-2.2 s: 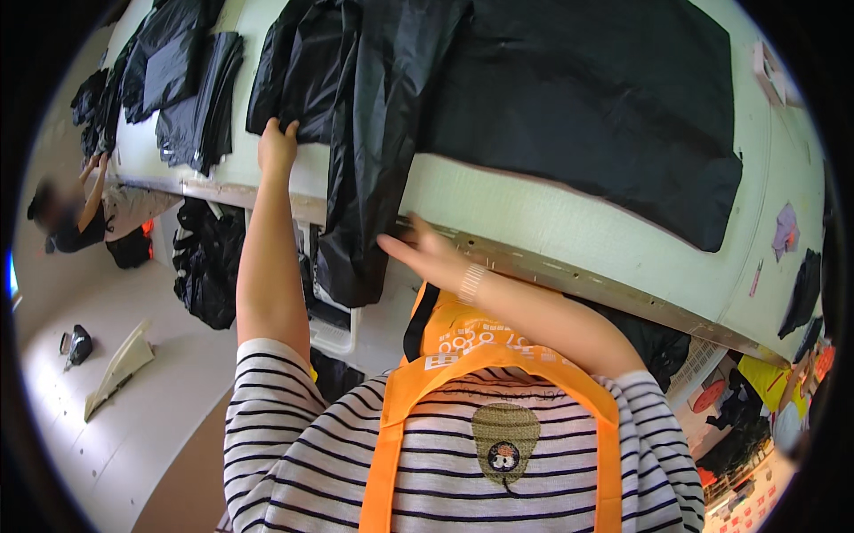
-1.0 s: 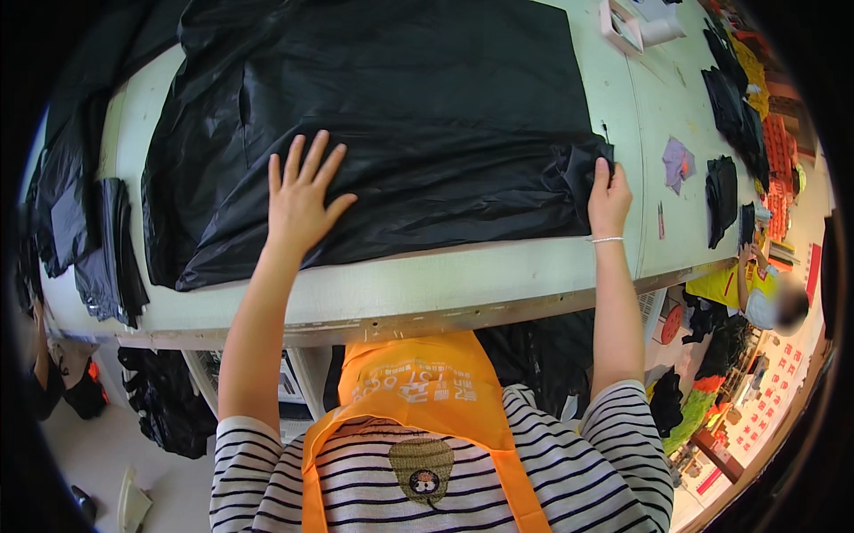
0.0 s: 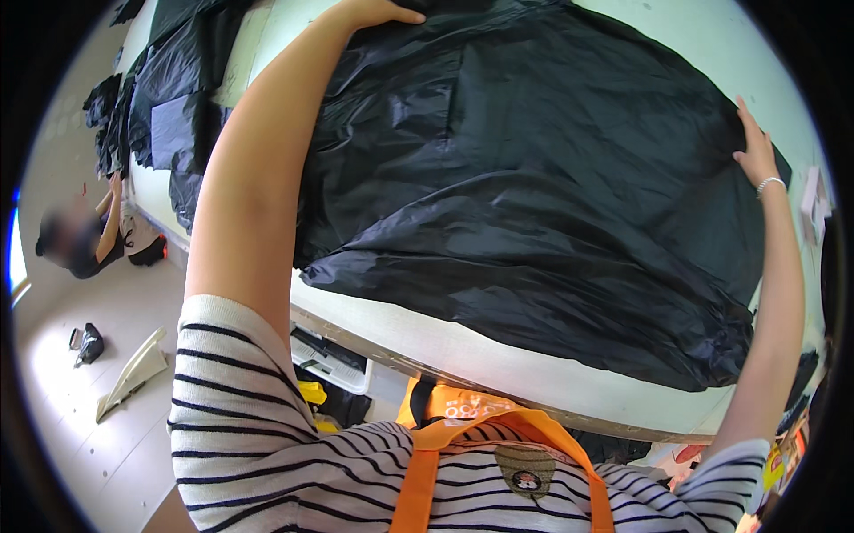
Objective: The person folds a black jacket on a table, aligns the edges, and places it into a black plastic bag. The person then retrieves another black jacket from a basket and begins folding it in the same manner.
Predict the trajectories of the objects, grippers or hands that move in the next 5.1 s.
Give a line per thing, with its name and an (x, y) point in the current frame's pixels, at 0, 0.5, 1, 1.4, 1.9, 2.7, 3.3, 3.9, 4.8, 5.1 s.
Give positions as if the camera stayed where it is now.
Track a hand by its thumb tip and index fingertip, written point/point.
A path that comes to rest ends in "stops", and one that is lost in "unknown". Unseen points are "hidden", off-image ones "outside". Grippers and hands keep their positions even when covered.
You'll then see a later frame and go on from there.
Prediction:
black jacket: (520, 193) (510, 211) (511, 202) (546, 188) (568, 193) (550, 206) (537, 193) (521, 293) (368, 277) (369, 267)
left hand: (414, 15)/outside (323, 273)/(311, 237) (321, 219)/(300, 225) (294, 227)/(283, 225) (283, 225)/(275, 222) (468, 264)/(473, 197) (368, 32)/(336, 31) (328, 295)/(310, 272) (335, 311)/(335, 289) (339, 311)/(337, 291)
right hand: (742, 145)/(737, 92) (692, 323)/(704, 276) (697, 268)/(719, 250) (609, 347)/(624, 306) (711, 332)/(723, 329) (762, 317)/(787, 302) (727, 142)/(722, 122) (638, 374)/(633, 353) (235, 101)/(239, 89) (318, 38)/(333, 22)

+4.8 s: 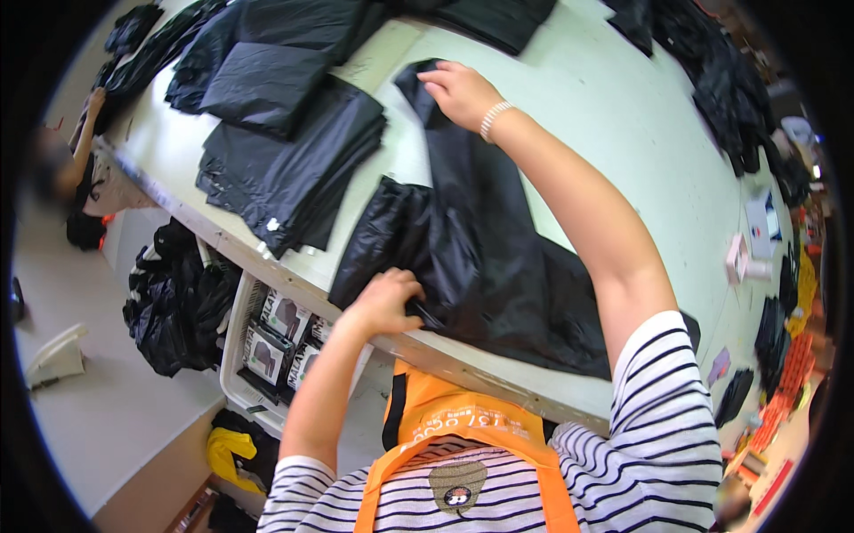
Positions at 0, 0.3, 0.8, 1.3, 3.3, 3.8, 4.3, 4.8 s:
black jacket: (500, 280) (488, 276) (517, 297) (607, 328) (609, 331) (559, 314) (548, 312) (541, 306)
left hand: (415, 323)/(417, 302) (420, 323)/(420, 304) (411, 228)/(413, 177) (377, 193)/(389, 193) (647, 347)/(651, 335) (586, 306)/(587, 314) (572, 294)/(581, 290) (548, 305)/(549, 290)
right hand: (429, 91)/(425, 84) (481, 88)/(490, 83) unknown

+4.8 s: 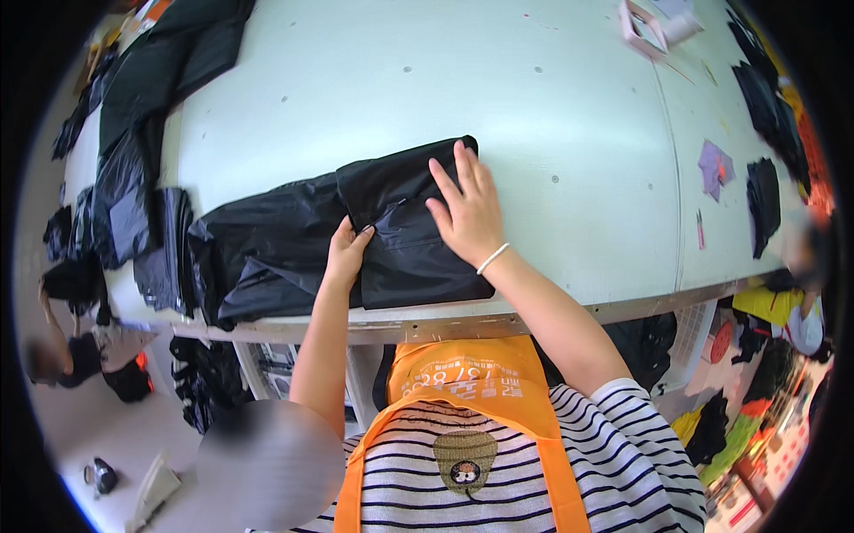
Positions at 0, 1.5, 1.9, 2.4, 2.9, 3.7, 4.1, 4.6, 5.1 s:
black jacket: (340, 240) (275, 280) (392, 193) (246, 261) (266, 263) (347, 225) (371, 225) (392, 252) (398, 268)
folded black pants: (129, 224) (123, 229) (178, 243) (383, 234) (331, 247) hidden hidden hidden hidden
left hand: (375, 228)/(372, 213) (308, 224)/(340, 196) (372, 241)/(366, 200) (301, 243)/(292, 214) (249, 249)/(230, 241) (347, 312)/(336, 299) (427, 283)/(430, 276) (366, 317)/(346, 287) (393, 326)/(339, 302)
right hand: (426, 206)/(433, 166) (153, 220)/(163, 215) (257, 229)/(251, 221) (477, 221)/(476, 210) (409, 238)/(397, 195) (414, 233)/(401, 209) (434, 140)/(433, 119) (476, 268)/(489, 242) (430, 213)/(448, 197)

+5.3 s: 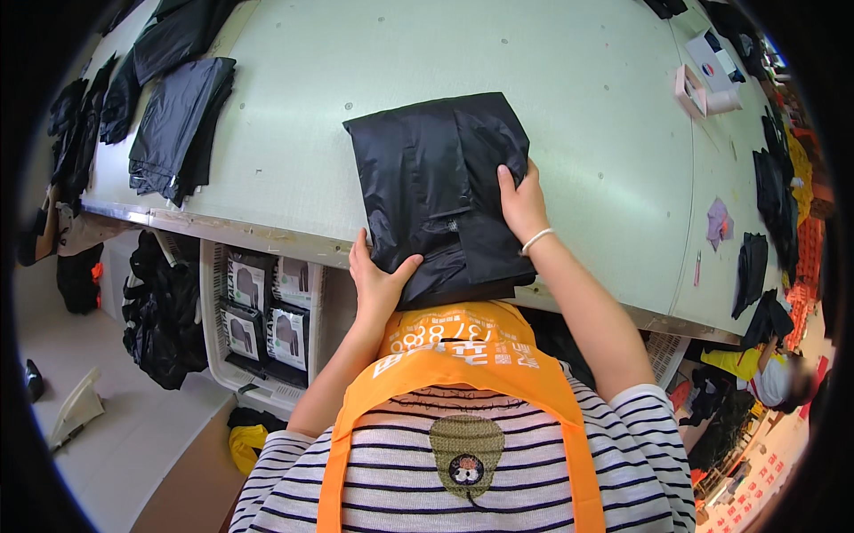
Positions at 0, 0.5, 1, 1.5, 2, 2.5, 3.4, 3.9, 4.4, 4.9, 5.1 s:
black jacket: (440, 197) (443, 200) (443, 188) (395, 112) (382, 116) (394, 110) (388, 236) (366, 196) (355, 173) (373, 174) (378, 188)
black plastic bag: (177, 127) (177, 127) (177, 127) (177, 127) (177, 127) (181, 110) (365, 97) (382, 90) (357, 71) (364, 57) (340, 67)
left hand: (418, 262)/(363, 233) (400, 253)/(390, 244) (412, 231)/(380, 222) (397, 179)/(387, 168) (235, 123)/(224, 107) (217, 114)/(223, 95) (376, 142)/(377, 140) (294, 171)/(307, 150) (305, 163)/(315, 163) (281, 144)/(282, 117) (321, 181)/(318, 178)
right hand: (502, 164)/(529, 155) (467, 214)/(533, 176) (461, 205)/(528, 157) (352, 178)/(390, 141) (375, 177)/(384, 138) (391, 160)/(403, 131) (410, 336)/(416, 298) (375, 244)/(399, 232) (356, 208)/(384, 203) (383, 203)/(407, 201) (377, 195)/(402, 195)

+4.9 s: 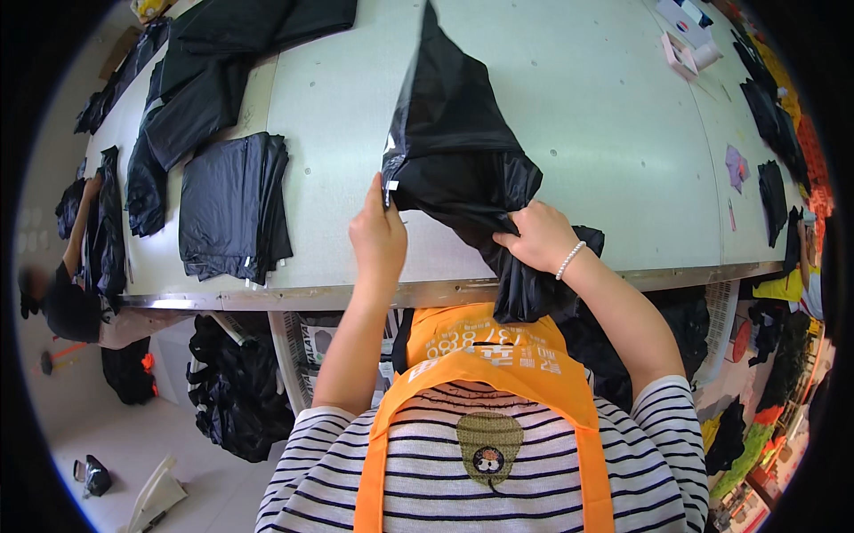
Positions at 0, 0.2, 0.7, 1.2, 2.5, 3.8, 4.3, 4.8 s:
black jacket: (480, 213) (488, 224) (514, 261) (526, 254) (479, 192) (524, 157) (523, 157) (557, 151)
black plastic bag: (447, 107) (423, 119) (455, 135) (410, 171) (475, 102) (493, 97) (498, 106) (514, 106)
left hand: (387, 202)/(378, 175) (435, 230)/(429, 228) (460, 258)/(459, 250) (506, 180)/(490, 167) (470, 229)/(468, 205) (491, 158)/(553, 142) (497, 208)/(547, 164) (521, 183)/(560, 129)
right hand: (499, 237)/(515, 230) (491, 231)/(509, 226) (499, 215)/(511, 214) (478, 238)/(474, 226) (472, 127)/(489, 121) (521, 208)/(514, 200) (520, 215)/(510, 204) (560, 203)/(561, 189)

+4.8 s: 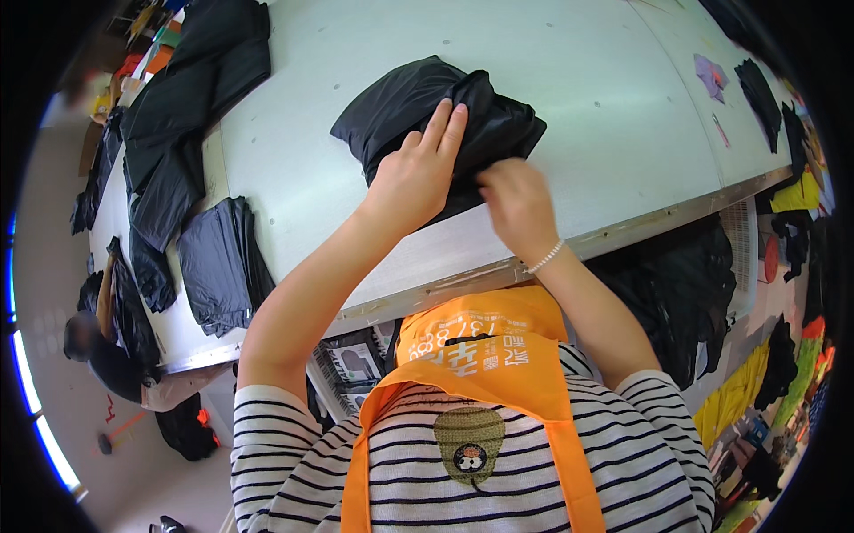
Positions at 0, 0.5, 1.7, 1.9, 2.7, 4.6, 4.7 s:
black jacket: (467, 133) (475, 132) (503, 134) (519, 153) hidden hidden hidden
black plastic bag: (400, 109) (414, 109) (441, 150) (460, 159) (461, 164) stops
left hand: (445, 179)/(459, 111) (458, 175)/(495, 140) (507, 176)/(516, 160) (509, 178)/(518, 142) (529, 192)/(543, 152) (499, 119)/(489, 101) (501, 121)/(490, 103)
right hand: (498, 183)/(492, 169) (502, 188)/(509, 181) (493, 251)/(499, 251) (510, 238)/(525, 242) (547, 185)/(552, 185) (514, 133)/(516, 129) (515, 129)/(517, 124)

